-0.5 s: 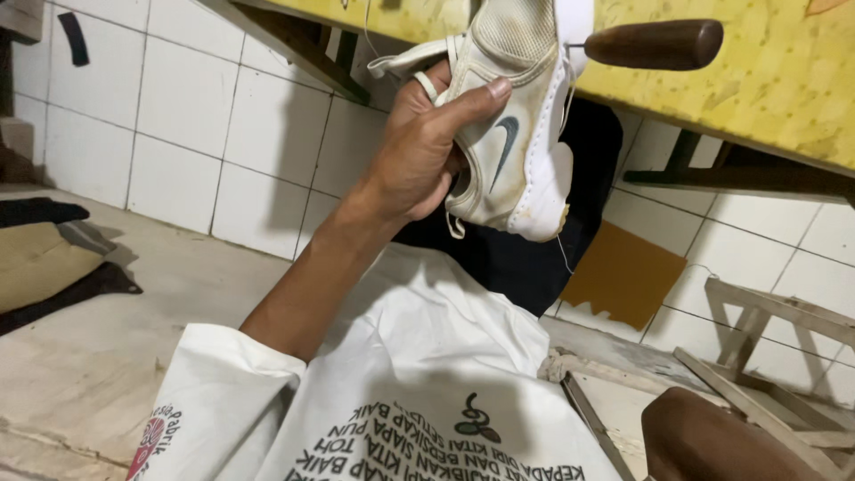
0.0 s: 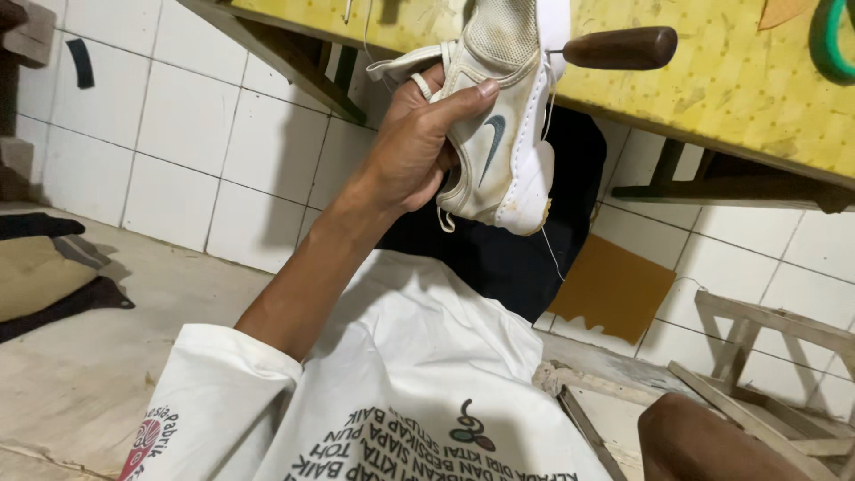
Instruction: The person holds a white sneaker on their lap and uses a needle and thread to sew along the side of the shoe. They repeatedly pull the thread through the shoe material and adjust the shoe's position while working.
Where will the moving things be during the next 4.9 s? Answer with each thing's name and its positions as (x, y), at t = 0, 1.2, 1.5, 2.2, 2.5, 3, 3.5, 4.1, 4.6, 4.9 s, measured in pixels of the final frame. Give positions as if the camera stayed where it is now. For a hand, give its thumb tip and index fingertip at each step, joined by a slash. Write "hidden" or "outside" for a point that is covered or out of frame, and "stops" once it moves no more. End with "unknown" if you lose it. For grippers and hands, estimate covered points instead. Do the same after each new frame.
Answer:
white sneaker with gray swoosh: (502, 107) (505, 99) (512, 120) (523, 244) (518, 244) (515, 221) (522, 247) (522, 251) (518, 241) (513, 242)
stitching awl with brown wooden handle: (615, 49) (626, 54) (619, 115) (581, 276) (580, 283) (579, 281) (578, 283) hidden hidden hidden
white sewing thread: (366, 33) (366, 33) (366, 33) (366, 33) (366, 33) (444, 101) (497, 148) (482, 182) (471, 209) (454, 206)
left hand: (498, 100)/(501, 74) (501, 86)/(510, 64) (508, 130)/(517, 114) (473, 272)/(491, 256) (481, 249)/(485, 242) (493, 204)/(498, 205) (463, 252)/(473, 244) (476, 263)/(471, 262) (431, 242)/(431, 242) (430, 215)/(431, 217)

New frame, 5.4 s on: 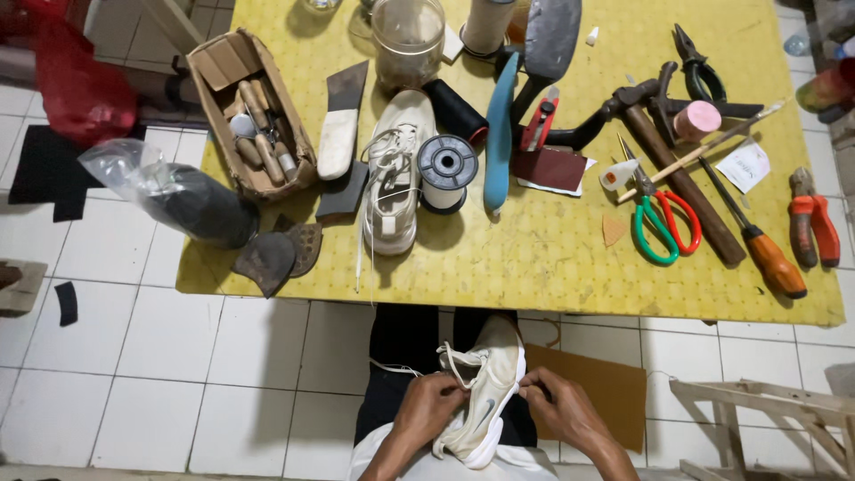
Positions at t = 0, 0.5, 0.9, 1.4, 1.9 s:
left hand: (464, 397)/(470, 393) (511, 383)/(507, 373) (513, 383)/(511, 373) (509, 376)/(507, 358) (510, 377)/(511, 366)

